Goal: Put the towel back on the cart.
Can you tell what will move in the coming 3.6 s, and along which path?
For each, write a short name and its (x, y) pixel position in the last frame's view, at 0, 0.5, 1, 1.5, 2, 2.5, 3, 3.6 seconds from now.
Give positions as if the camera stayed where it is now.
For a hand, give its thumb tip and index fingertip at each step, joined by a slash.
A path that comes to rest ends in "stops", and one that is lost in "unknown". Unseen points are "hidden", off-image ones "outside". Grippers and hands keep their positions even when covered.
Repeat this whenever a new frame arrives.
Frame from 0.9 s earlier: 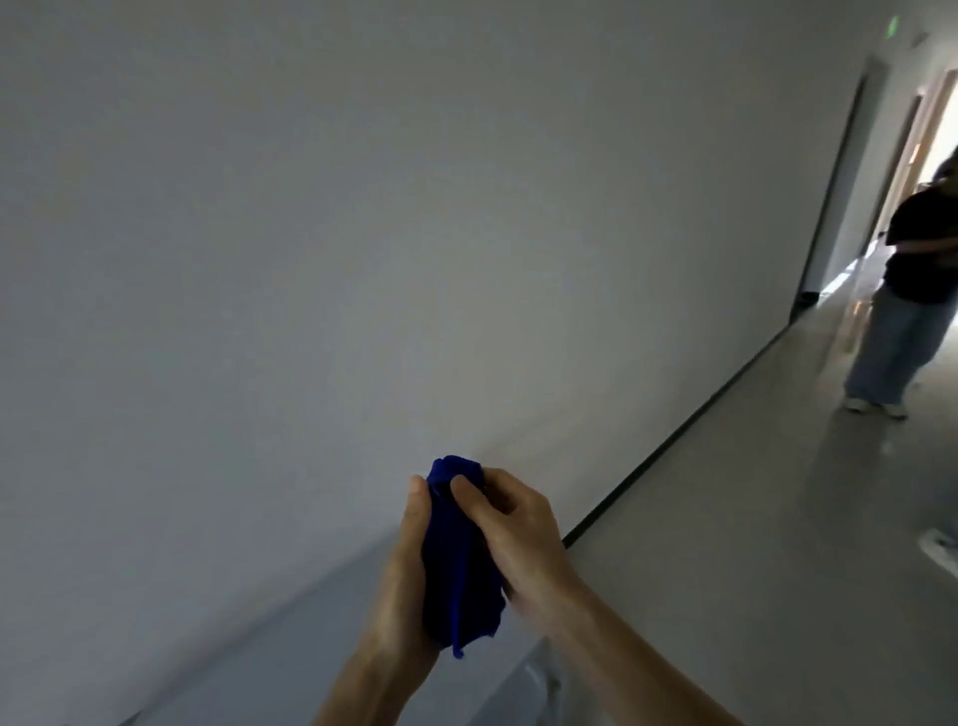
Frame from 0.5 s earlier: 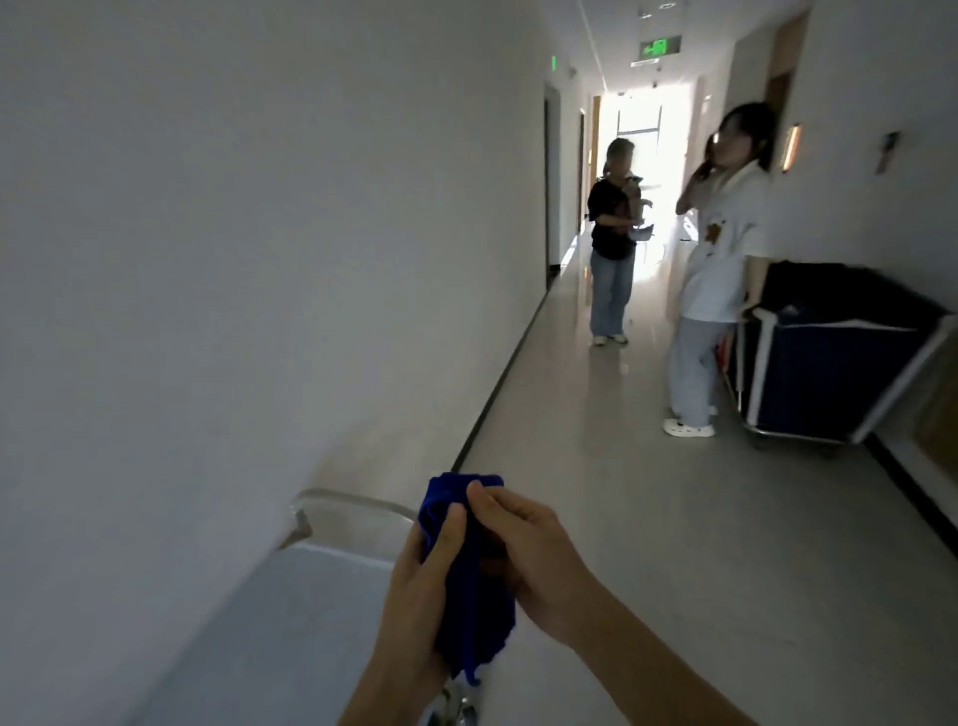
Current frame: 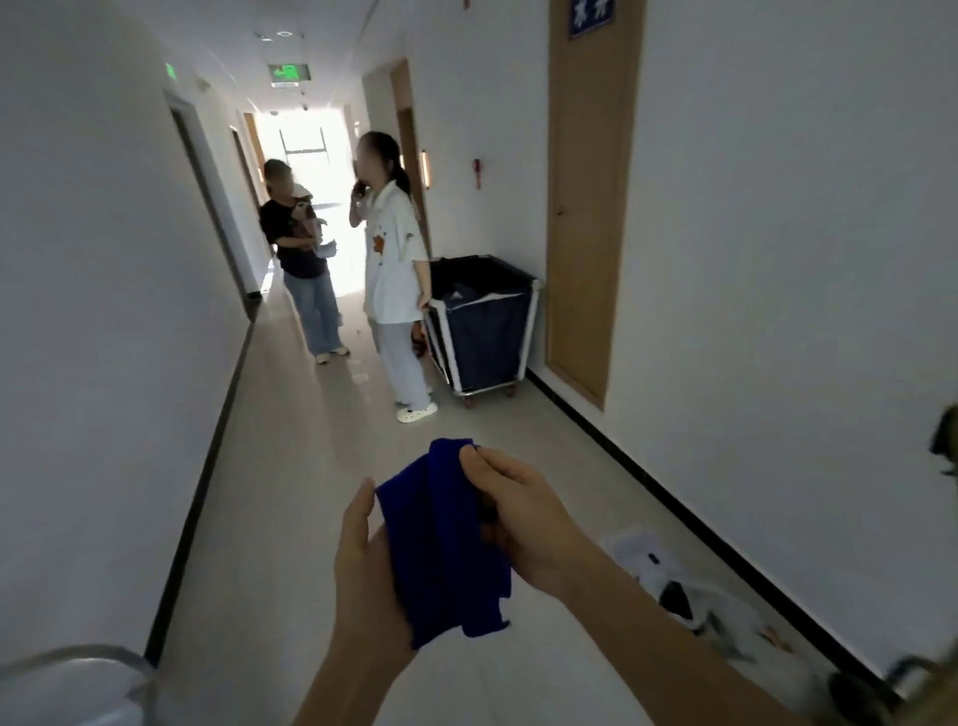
blue towel: (445, 542) outside outside outside outside outside outside outside
left hand: (389, 485)/(457, 483) (940, 476)/(930, 484) outside outside outside outside outside outside
right hand: (459, 452)/(436, 462) outside outside outside outside outside outside outside

